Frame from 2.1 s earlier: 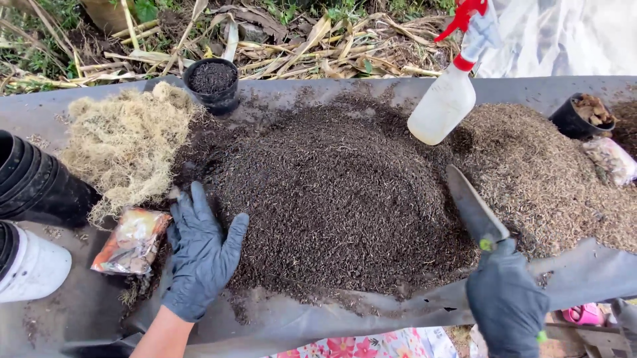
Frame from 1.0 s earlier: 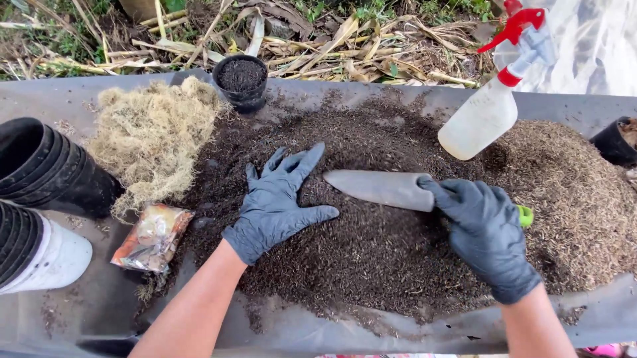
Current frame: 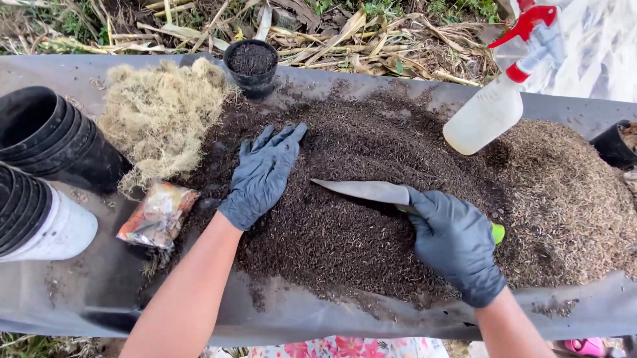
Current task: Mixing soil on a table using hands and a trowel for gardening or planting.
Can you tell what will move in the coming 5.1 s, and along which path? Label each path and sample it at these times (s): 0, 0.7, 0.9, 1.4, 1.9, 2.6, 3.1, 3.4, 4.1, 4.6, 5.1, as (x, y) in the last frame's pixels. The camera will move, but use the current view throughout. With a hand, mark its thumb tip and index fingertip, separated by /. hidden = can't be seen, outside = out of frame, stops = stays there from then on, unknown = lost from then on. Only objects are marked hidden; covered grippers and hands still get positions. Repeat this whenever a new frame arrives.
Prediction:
gray trowel with green handle tip: (403, 196) (420, 257) (406, 217) (417, 299) (434, 197) (428, 216) (422, 166) (441, 137) (374, 106) (453, 135) (440, 134)
pile of dark soil mix: (353, 204) (359, 199) (357, 198) (360, 195) (357, 201) (366, 197) (360, 200) (364, 200) (350, 198) (357, 203) (356, 207)
left hand: (297, 148)/(302, 122) (292, 149)/(300, 125) (291, 150)/(299, 125) (297, 151)/(299, 127) (294, 149)/(298, 127) (292, 147)/(297, 120) (334, 182)/(304, 118) (275, 134)/(265, 107) (269, 126)/(260, 101) (272, 134)/(244, 119) (299, 127)/(301, 118)
right hand: (412, 210)/(405, 191) (443, 271)/(422, 240) (422, 229)/(410, 200) (434, 322)/(422, 284) (433, 205)/(442, 182) (413, 230)/(435, 217) (421, 184)/(427, 174) (440, 158)/(451, 160) (368, 119)/(368, 109) (465, 137)/(468, 164) (434, 148)/(436, 138)

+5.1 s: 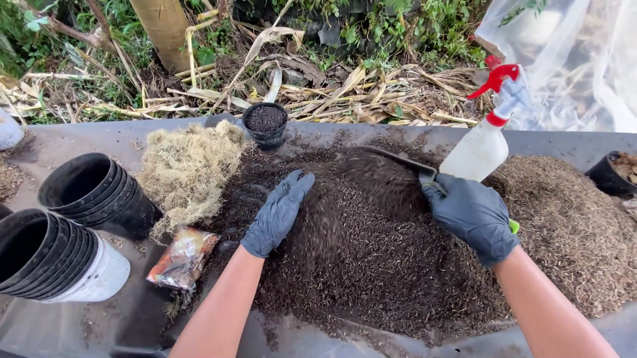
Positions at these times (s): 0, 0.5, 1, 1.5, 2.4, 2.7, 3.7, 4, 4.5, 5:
gray trowel with green handle tip: (430, 174) (429, 213) (493, 194) (393, 144) (452, 205) (501, 225) (388, 149) (356, 160) (360, 153) (323, 164)
pile of dark soil mix: (358, 244) (364, 246) (367, 244) (359, 238) (369, 249) (367, 246) (364, 243) (359, 246) (361, 247) (344, 246)
left hand: (304, 174)/(306, 166) (341, 235)/(334, 189) (292, 203)/(310, 201) (320, 146)/(319, 142) (367, 224)/(357, 186) (324, 242)/(340, 209) (292, 201)/(286, 175) (284, 199)/(264, 170) (268, 189)/(243, 171) (254, 178)/(241, 155)
right hand: (425, 187)/(427, 178) (442, 227)/(428, 205) (497, 211)/(497, 202) (395, 153)/(396, 151) (463, 226)/(446, 195) (501, 240)/(501, 224) (402, 160)/(403, 169) (370, 176)/(367, 170) (367, 164)/(370, 172) (343, 180)/(335, 173)

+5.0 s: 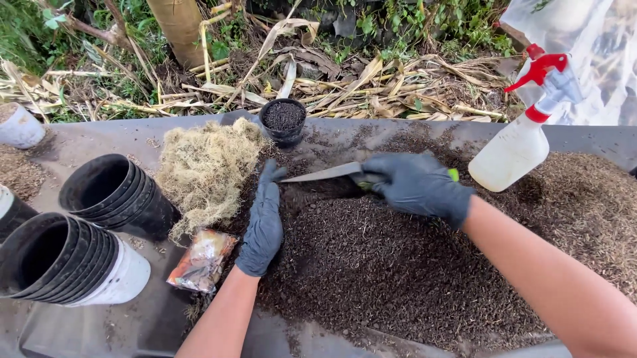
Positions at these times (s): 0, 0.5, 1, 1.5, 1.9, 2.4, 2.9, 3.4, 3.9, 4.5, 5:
gray trowel with green handle tip: (360, 169) (522, 221) (539, 253) (570, 251) stops
pile of dark soil mix: (368, 249) (391, 248) (389, 248) (382, 256) (386, 253) (394, 249) (385, 248) (392, 248) (382, 251) (390, 253) (389, 250)
left hand: (275, 178)/(261, 154) (370, 255)/(359, 191) (343, 225)/(351, 190) (349, 212)/(340, 184) (392, 183)/(391, 170) (375, 158)/(383, 133) (379, 243)/(377, 177) (392, 192)/(397, 158) (364, 186)/(355, 170) (378, 261)/(371, 178) (374, 219)/(387, 191)
right hand: (368, 179)/(359, 172) (524, 235)/(528, 229) (483, 223)/(521, 188) (382, 214)/(383, 188) (398, 176)/(397, 159) (424, 164)/(417, 142) (371, 254)/(369, 185) (397, 181)/(396, 165) (366, 261)/(349, 211) (401, 265)/(391, 190) (385, 221)/(367, 176)

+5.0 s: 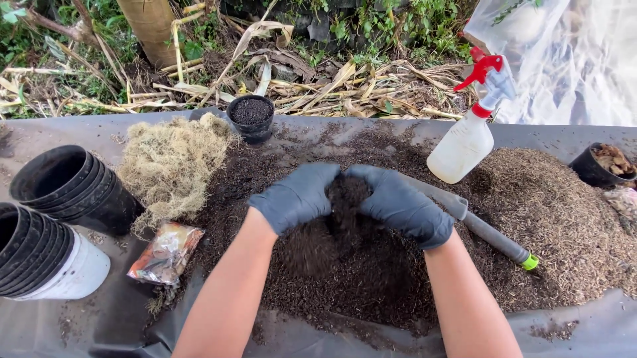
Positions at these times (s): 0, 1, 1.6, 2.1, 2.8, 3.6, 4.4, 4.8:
left hand: (334, 210)/(347, 184) (339, 248)/(340, 170) (343, 172)/(351, 139) (354, 207)/(355, 167) (339, 215)/(338, 176) (347, 198)/(352, 159) (334, 185)/(335, 155) (347, 224)/(346, 179)
right hand: (343, 211)/(327, 169) (334, 242)/(343, 175) (345, 179)/(350, 154) (350, 196)/(343, 154) (339, 212)/(332, 180) (352, 188)/(347, 166) (350, 176)/(351, 155) (324, 213)/(332, 185)

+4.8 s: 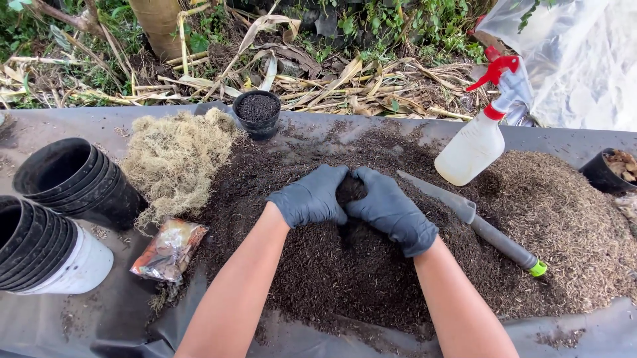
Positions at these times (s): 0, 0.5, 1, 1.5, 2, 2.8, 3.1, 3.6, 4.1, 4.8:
left hand: (353, 225)/(353, 179) (346, 200)/(335, 162) (318, 291)/(303, 186) (295, 253)/(300, 201) (296, 226)/(291, 197) (303, 219)/(276, 170) (287, 247)/(245, 200) (288, 196)/(278, 161) (284, 168)/(294, 158) (284, 302)/(246, 219)
right hand: (330, 214)/(338, 186) (358, 192)/(354, 185) (370, 293)/(353, 233) (354, 187)/(347, 145) (362, 269)/(414, 203) (400, 222)/(399, 194) (390, 241)/(394, 206) stops

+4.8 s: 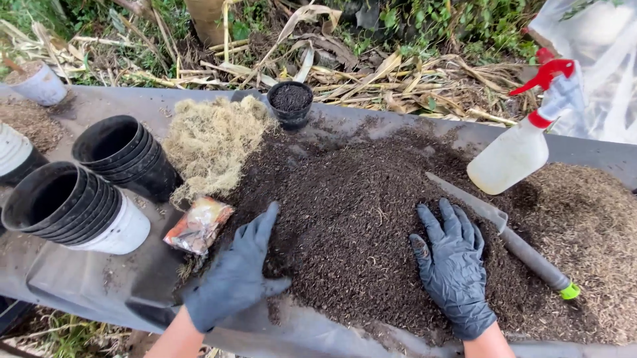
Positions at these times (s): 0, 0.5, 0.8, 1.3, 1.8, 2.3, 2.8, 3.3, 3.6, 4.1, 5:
gray trowel with green handle tip: (500, 220) (500, 220) (500, 220) (500, 220) (500, 220) (500, 220) (500, 220) (498, 220) (511, 216) (479, 267) (418, 268)
left hand: (300, 285)/(272, 202) (355, 210)/(357, 175) (318, 301)/(290, 215) (335, 248)/(359, 192) (400, 236)/(417, 194) (309, 214)/(340, 202) (357, 237)/(355, 193) (319, 210)/(312, 176) (310, 205)/(308, 179) (301, 202)/(302, 178) (267, 191)/(277, 169)
right hand: (415, 237)/(421, 206) (416, 237)/(421, 207) (416, 237)/(421, 207) (420, 236)/(422, 207) (432, 243)/(426, 209) (430, 247)/(425, 208) (401, 224)/(382, 198) (501, 241)/(507, 238) (527, 241)/(539, 223) (478, 270)/(478, 244) (430, 268)/(417, 250)

